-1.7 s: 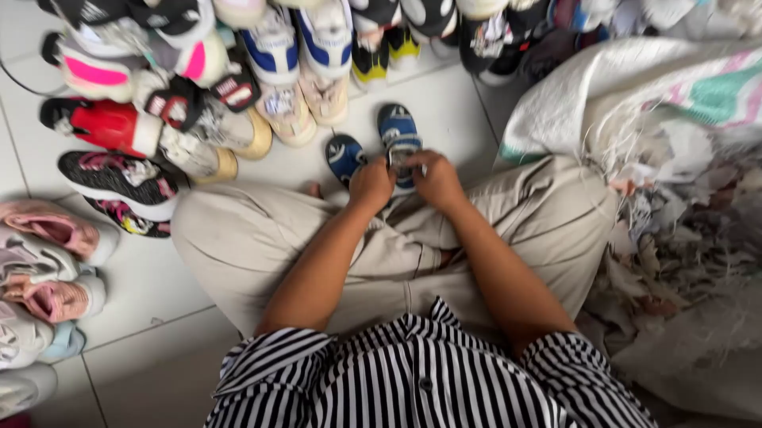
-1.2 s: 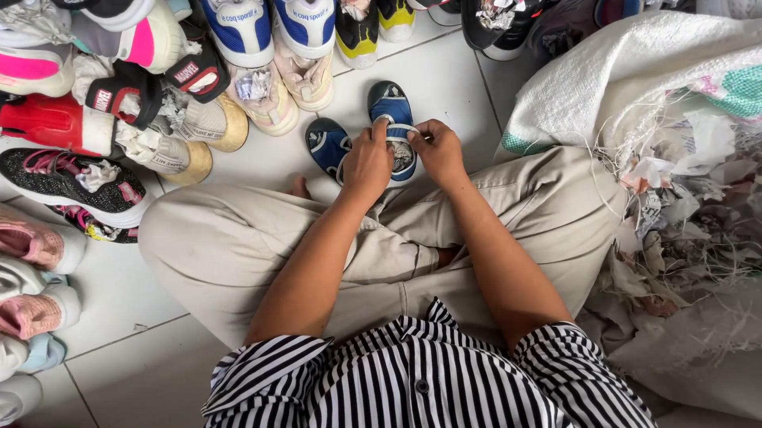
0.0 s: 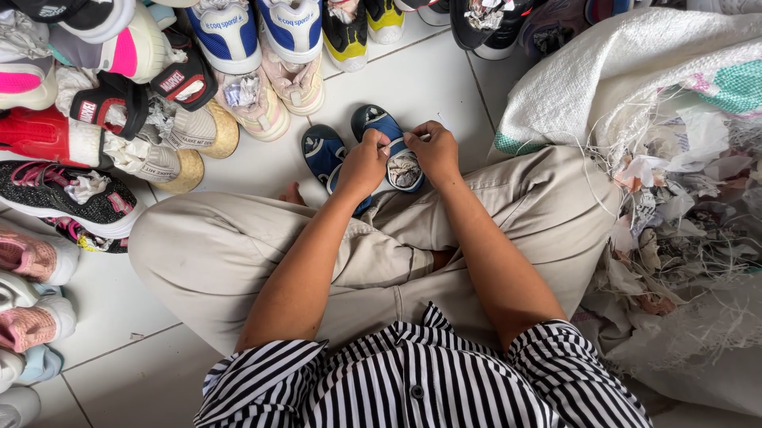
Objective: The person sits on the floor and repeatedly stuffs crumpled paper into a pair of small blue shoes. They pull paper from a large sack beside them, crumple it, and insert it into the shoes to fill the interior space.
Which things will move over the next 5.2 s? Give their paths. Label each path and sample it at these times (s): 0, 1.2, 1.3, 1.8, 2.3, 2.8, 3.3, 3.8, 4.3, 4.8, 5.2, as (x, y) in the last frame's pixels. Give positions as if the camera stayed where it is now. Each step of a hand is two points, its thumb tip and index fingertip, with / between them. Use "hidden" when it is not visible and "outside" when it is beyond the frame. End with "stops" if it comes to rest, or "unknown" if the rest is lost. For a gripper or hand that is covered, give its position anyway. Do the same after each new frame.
small blue strap shoe: (388, 145) (398, 145) (416, 145) stops
thin white paper scrap: hidden (672, 136) (672, 136) (672, 136) (670, 142) (747, 81) (629, 163) (658, 190) (597, 194) (570, 198) (568, 202)
bluish-white paper scrap: hidden hidden hidden hidden hidden (660, 137) outside (687, 221) (728, 213) outside (721, 226)
left hand: (381, 145)/(383, 142) (376, 159)/(381, 135) (378, 160)/(383, 132) (655, 166)/(667, 176) (666, 107)/(690, 104) (738, 78)/outside (610, 180)/(652, 131) (659, 182)/(702, 179) (602, 182)/(640, 182) (578, 186)/(609, 184) (573, 191)/(604, 188)
right hand: (410, 134)/(413, 136) (404, 153)/(418, 130) (480, 141)/(496, 113) (758, 205)/outside (732, 181)/outside (660, 151)/(671, 133) outside (664, 211)/(687, 210) (731, 201)/(732, 195) (761, 222)/(758, 214) (705, 206)/(705, 206)

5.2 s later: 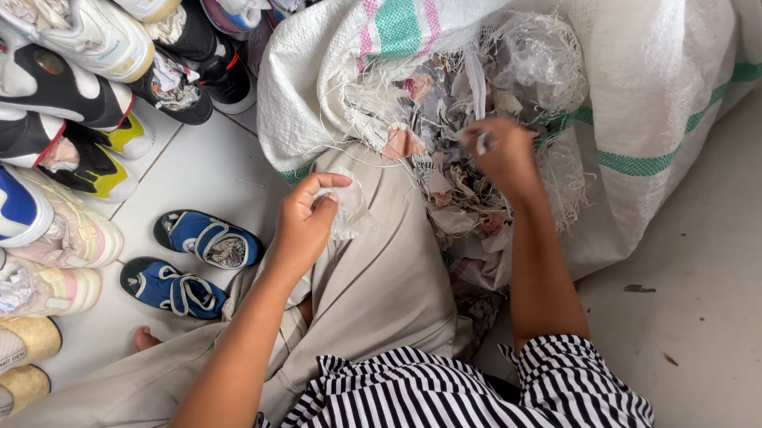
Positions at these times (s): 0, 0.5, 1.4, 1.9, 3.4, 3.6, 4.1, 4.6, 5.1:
small blue strap shoe: (174, 289) (174, 289) (174, 289) (174, 289) (171, 262) (175, 257) (195, 250) (182, 259) (163, 253)
thin white paper scrap: (348, 207) (417, 163) hidden hidden hidden hidden hidden hidden hidden
crumpled newspaper wad: hidden hidden (268, 234) (76, 374) hidden hidden hidden outside outside
bluish-white paper scrap: (483, 143) (494, 158) (394, 231) hidden (176, 299) (187, 286) (152, 342) (178, 291) (187, 287)
left hand: (330, 203)/(350, 186) (406, 176)/(417, 143) (336, 179)/(336, 142) (230, 248)/(217, 225) (168, 266)/(176, 274) (183, 257)/(185, 263) (189, 244)/(197, 241) (155, 267)/(163, 269) (142, 265)/(140, 258)
right hand: (460, 136)/(464, 133) (468, 169)/(496, 138) (388, 191)/(392, 175) (244, 311)/(220, 226) (204, 275)/(181, 261) (202, 266)/(198, 254) (186, 265)/(198, 270) (213, 199)/(227, 209) (227, 275)/(212, 234)

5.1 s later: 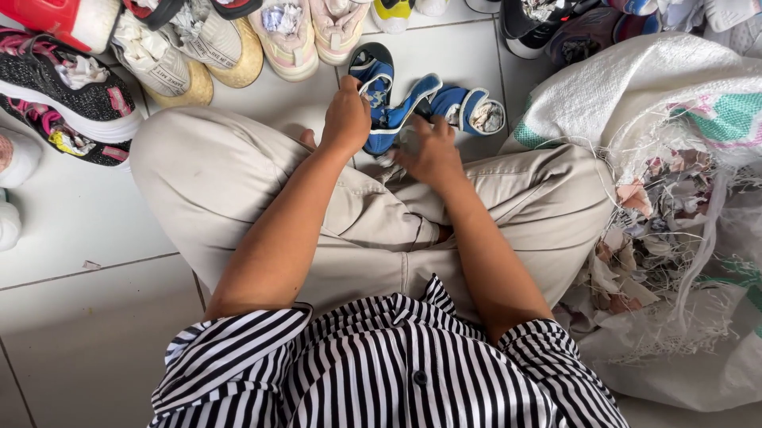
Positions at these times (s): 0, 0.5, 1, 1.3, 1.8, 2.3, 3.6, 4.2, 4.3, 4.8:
small blue strap shoe: (377, 100) (373, 95) (381, 115) (382, 126) stops
crumpled newspaper wad: (393, 170) (408, 145) (425, 118) (369, 173) (376, 159) (376, 160) hidden hidden hidden hidden
left hand: (359, 94)/(357, 87) (357, 96)/(353, 91) (376, 124)/(365, 115) (371, 102)/(368, 106) (380, 112)/(378, 102) (385, 112)/(382, 114) (386, 123)/(379, 114) (387, 123)/(377, 107) (384, 115)/(374, 99) (378, 114)/(362, 105)
right hand: (393, 158)/(411, 120) (383, 161)/(394, 140) (432, 115)/(427, 103) (405, 132)/(396, 127) (405, 136)/(403, 110) (393, 140)/(391, 118) (392, 122)/(397, 104) (398, 114)/(398, 108) (397, 108)/(397, 101) (411, 156)/(444, 123)

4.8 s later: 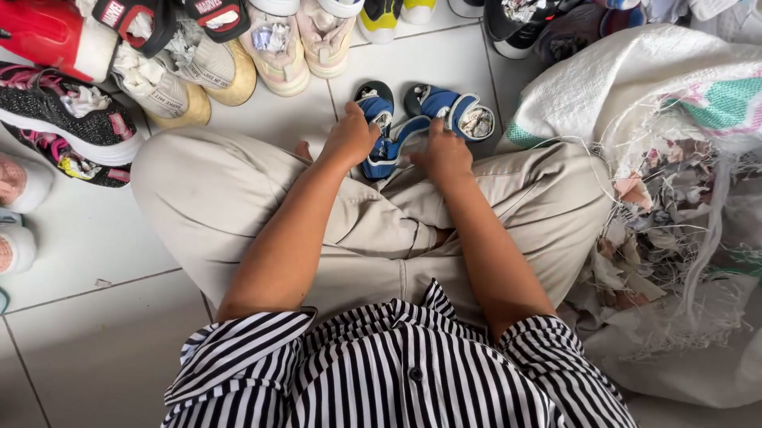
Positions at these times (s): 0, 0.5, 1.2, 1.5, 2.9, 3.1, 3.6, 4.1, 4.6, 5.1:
bluish-white paper scrap: hidden hidden (428, 131) (377, 122) (377, 126) (377, 123) (382, 134) stops
left hand: (372, 120)/(356, 113) (363, 122)/(345, 112) (366, 119)/(351, 114) (363, 122)/(352, 117) (364, 123)/(357, 117) (368, 124)/(361, 117) (402, 119)/(403, 102) (660, 184)/(676, 182) (639, 177)/(668, 126) (636, 178)/(648, 152)
right hand: (407, 160)/(438, 126) (414, 155)/(436, 136) (430, 109)/(429, 114) (380, 136)/(380, 121) (379, 153)/(380, 137) (373, 143)/(374, 142) (623, 158)/(640, 135) (751, 248)/outside (690, 190)/(683, 180) (643, 151)/(656, 152)

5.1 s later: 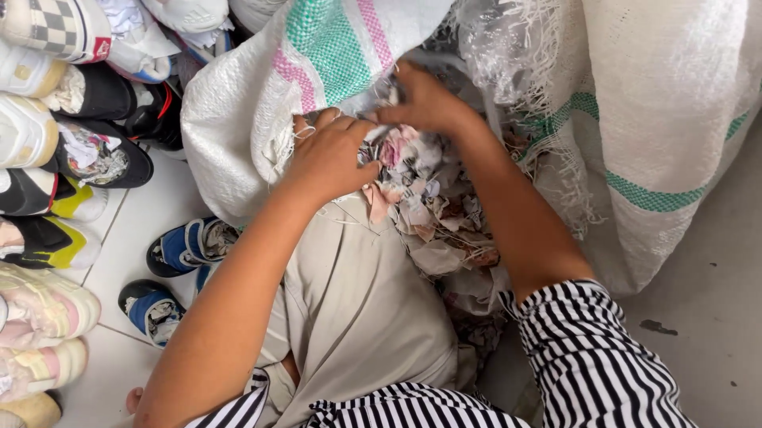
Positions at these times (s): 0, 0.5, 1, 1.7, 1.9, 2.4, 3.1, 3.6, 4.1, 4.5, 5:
small blue strap shoe: (154, 313) (154, 313) (154, 313) (154, 313) (154, 313) (154, 313) (154, 313) (154, 313) (154, 313) (168, 315) (179, 302)
crumpled white paper wad: hidden hidden (489, 142) (463, 178) (462, 186) (534, 146) (300, 234) (210, 320) (167, 388) (172, 320) (183, 304)
crumpled pink paper scrap: (398, 145) (398, 145) (398, 145) (410, 99) (381, 100) (421, 126) (289, 193) hidden hidden hidden hidden
left hand: (378, 167)/(373, 121) (367, 145)/(346, 106) (409, 183)/(415, 150) (395, 154)/(440, 109) (387, 141)/(401, 126) (413, 143)/(422, 112) (304, 217)/(288, 186) (224, 282)/(207, 250) (124, 381)/(151, 372) (161, 326)/(152, 317) (180, 322)/(173, 316)
right hand: (372, 118)/(390, 99) (506, 119)/(503, 110) (488, 157)/(469, 141) (465, 196)/(455, 169) (476, 195)/(453, 176) (506, 162)/(527, 113) (305, 271)/(317, 207) (195, 366)/(185, 277) (194, 360)/(168, 365) (157, 290)/(159, 295) (207, 308)/(184, 292)

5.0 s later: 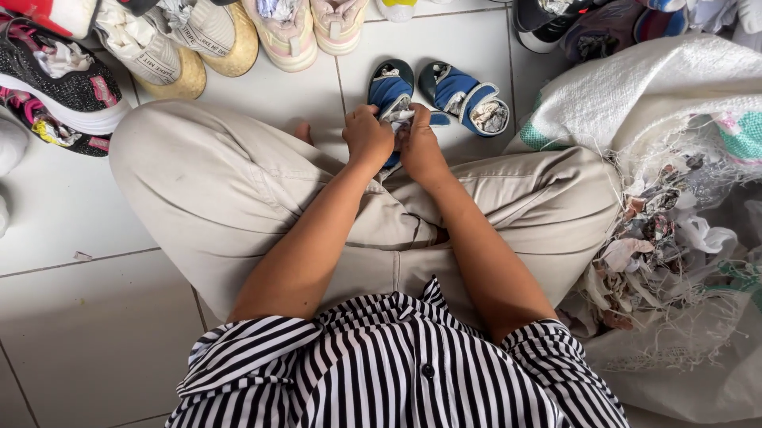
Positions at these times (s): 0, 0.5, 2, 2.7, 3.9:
left hand: (377, 123)/(373, 112) (396, 121)/(381, 119) (396, 130)/(372, 108) (389, 122)/(374, 101) (391, 99)/(377, 80)
right hand: (404, 136)/(408, 110) (397, 130)/(397, 124) (407, 120)/(415, 119) (425, 109)/(422, 113) (426, 115)/(420, 119)

